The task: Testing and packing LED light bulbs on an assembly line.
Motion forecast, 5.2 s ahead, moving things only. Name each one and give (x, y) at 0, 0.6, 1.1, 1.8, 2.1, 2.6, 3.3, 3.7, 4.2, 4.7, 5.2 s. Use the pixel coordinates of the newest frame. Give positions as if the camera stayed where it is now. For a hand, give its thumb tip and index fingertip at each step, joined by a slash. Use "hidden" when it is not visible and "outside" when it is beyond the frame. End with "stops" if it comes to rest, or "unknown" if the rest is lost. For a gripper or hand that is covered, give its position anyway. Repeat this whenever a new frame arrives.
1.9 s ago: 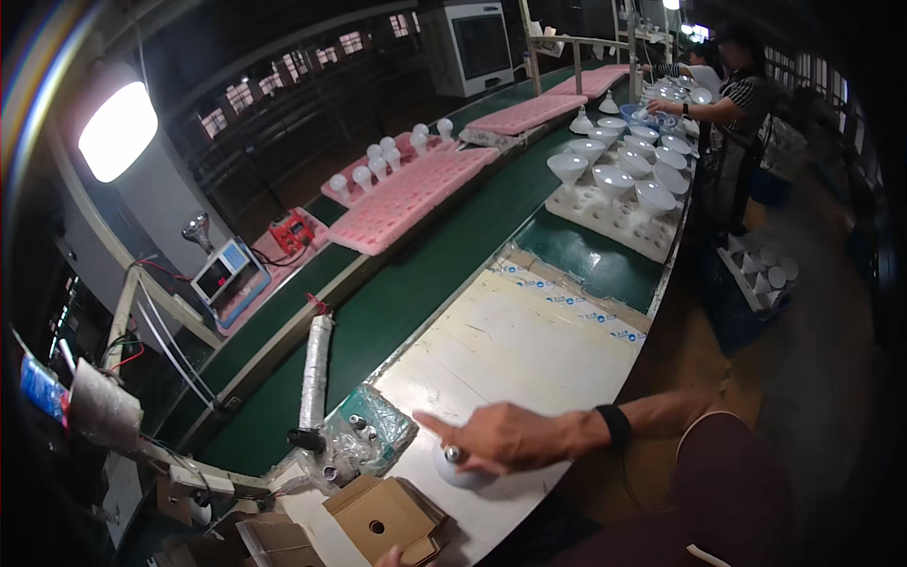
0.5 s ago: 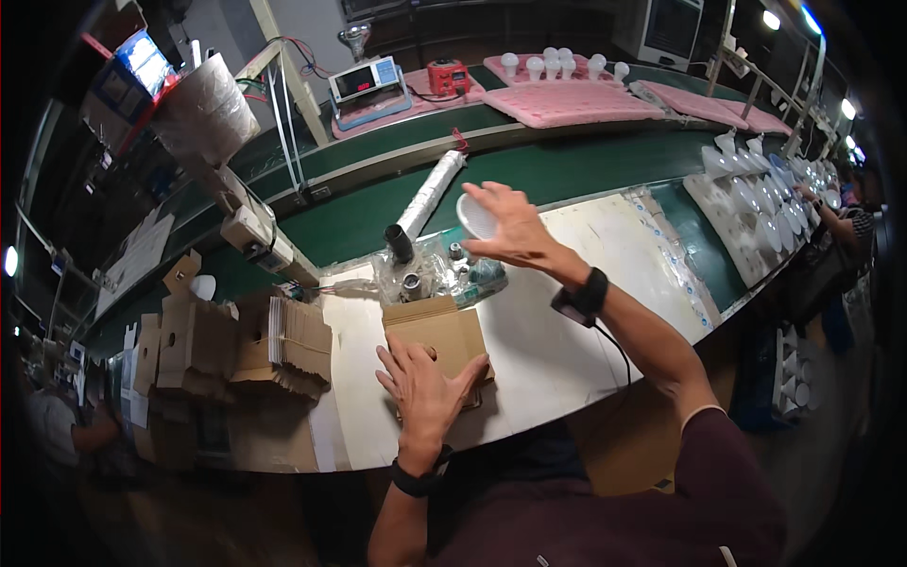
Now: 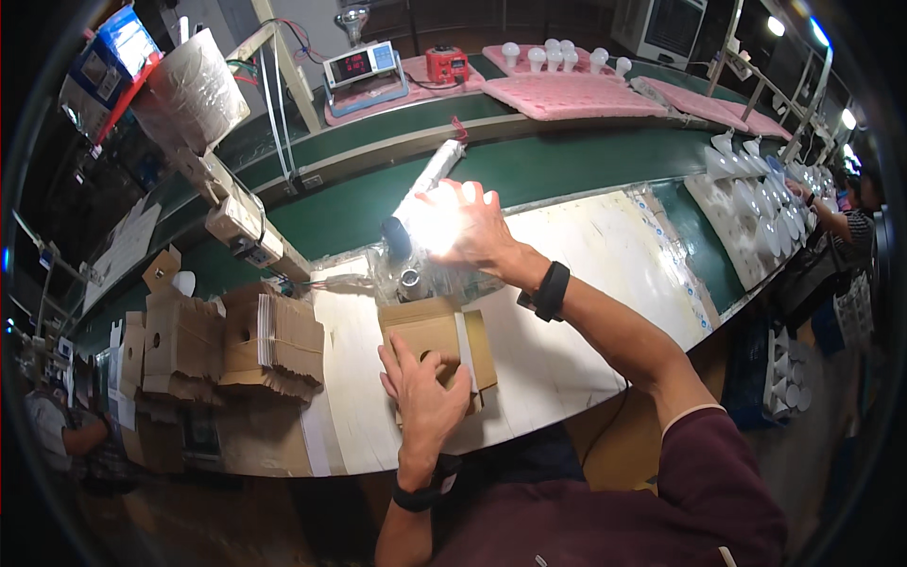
white LED bulb: (437, 227) (466, 226) (534, 239) (353, 210) (367, 207) (96, 487) stops
cardboard insert with hole: (431, 354) (342, 304) (468, 236) (339, 180) (355, 171) hidden hidden hidden hidden hidden hidden
left hand: (468, 371)/(445, 362) (317, 327)/(329, 324) (426, 259)/(441, 241) (328, 184)/(331, 178) (349, 178)/(344, 158) (384, 407)/(375, 397) (390, 400)/(386, 397) (389, 400)/(386, 398) (389, 401)/(386, 399) (388, 401)/(386, 404) (388, 401)/(373, 388)
right hand: (431, 255)/(420, 197) (446, 237)/(453, 182) (500, 198)/(466, 206) (608, 298)/(601, 293) (607, 301)/(604, 299) (620, 285)/(616, 280) stops

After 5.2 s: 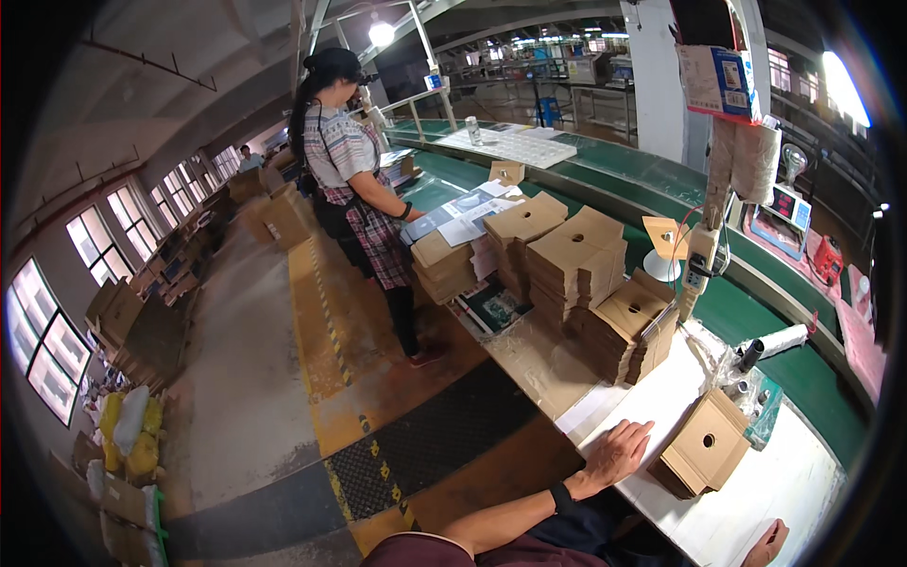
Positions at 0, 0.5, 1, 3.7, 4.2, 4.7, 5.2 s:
white LED bulb: hidden hidden hidden (712, 470) (756, 491) (756, 373) (744, 370)
cardboard insert with hole: (707, 441) (707, 441) (707, 441) (707, 441) (707, 441) (707, 441) (710, 415)
left hand: (644, 438)/(650, 421) (645, 439)/(649, 428) (644, 438)/(648, 429) (761, 511)/(776, 506) (737, 484)/(744, 457) (720, 473)/(704, 430) (712, 416)/(705, 424)
right hand: (773, 525)/(776, 527) (774, 525)/(777, 525) (773, 529)/(777, 526) (735, 515)/(772, 488) (795, 489)/(804, 458) (759, 389)/(782, 348) (754, 383)/(774, 345)

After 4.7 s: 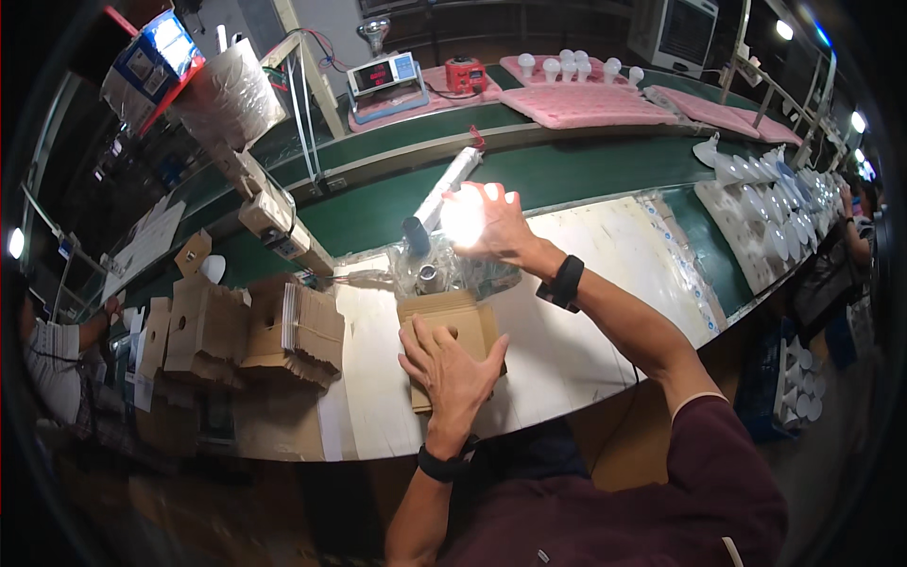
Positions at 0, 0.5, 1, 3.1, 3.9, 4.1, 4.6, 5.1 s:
white LED bulb: (463, 220) (450, 227) (468, 226) (256, 264) stops
cardboard insert with hole: (451, 337) (414, 338) (365, 291) (241, 245) stops
white LED bulb: hidden hidden hidden (657, 153) (548, 344) (555, 301) (468, 215) (447, 224)
left hand: (500, 344)/(441, 332) (413, 340)/(419, 347) (334, 296)/(348, 307) (471, 259)/(465, 219) (525, 360)/(521, 329) (504, 386)/(460, 349) (509, 351)/(455, 344) (453, 361)/(450, 360)
right hand: (457, 248)/(447, 196) (448, 249)/(437, 201) (463, 233)/(470, 181) (655, 138)/(658, 137) (598, 331)/(544, 310) (581, 294)/(564, 247) (455, 241)/(461, 192) (441, 247)/(441, 197)

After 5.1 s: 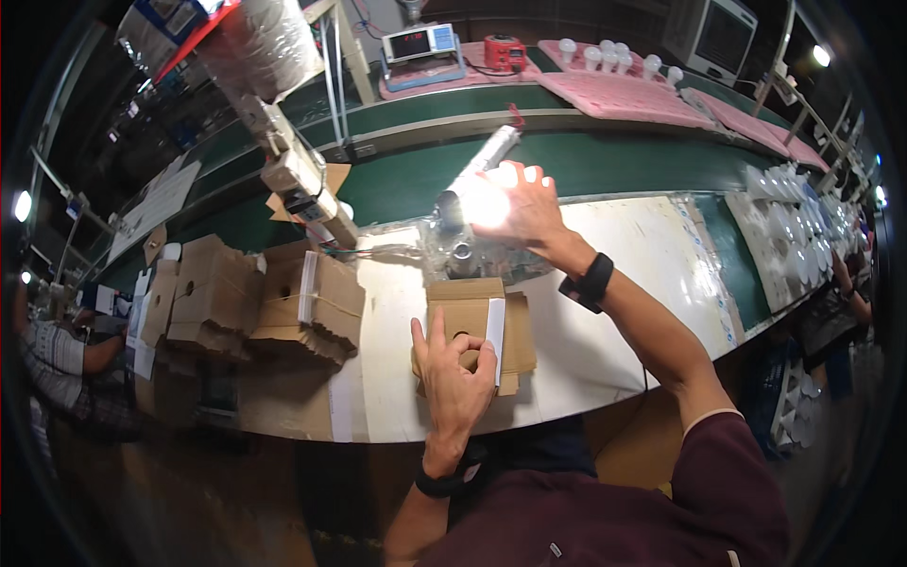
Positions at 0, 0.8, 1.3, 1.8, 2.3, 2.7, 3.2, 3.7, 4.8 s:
white LED bulb: (485, 203) (529, 218) (579, 238) (387, 195) (361, 197) stops
cardboard insert with hole: (465, 335) (398, 272) (515, 247) (376, 157) (322, 162) stops
left hand: (481, 348)/(477, 346) (369, 279)/(388, 285) (514, 250)/(517, 226) (375, 155)/(372, 154) (428, 246)/(419, 227) (403, 387)/(395, 373) (411, 390)/(408, 379) (412, 391)/(412, 379) (399, 390)/(395, 377)
right hand: (476, 226)/(480, 174) (541, 204)/(534, 171) (593, 193)/(542, 199) (619, 278)/(615, 269) (627, 283)/(620, 274) (628, 333)/(626, 330) (635, 332)/(634, 329) (636, 338)/(637, 334) (634, 345)/(636, 345)

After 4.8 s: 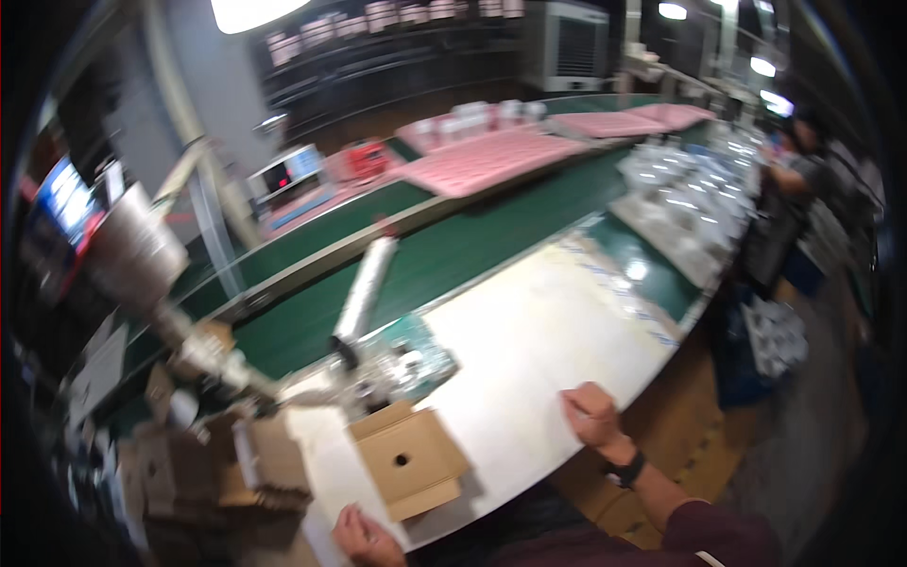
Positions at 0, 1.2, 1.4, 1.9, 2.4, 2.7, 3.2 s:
white LED bulb: hidden hidden hidden (624, 169) (624, 169) (608, 176) (545, 215)
left hand: (365, 517)/(356, 506) (375, 514)/(364, 502) (372, 516)/(366, 507) (529, 502)/(525, 471) (554, 482)/(548, 424) (550, 484)/(546, 438) (558, 471)/(552, 423)
right hand: (569, 399)/(570, 399) (575, 385)/(572, 383) (573, 389)/(569, 387) (660, 301)/(658, 285) (588, 184)/(600, 173) (605, 158)/(615, 145) (565, 206)/(562, 193)

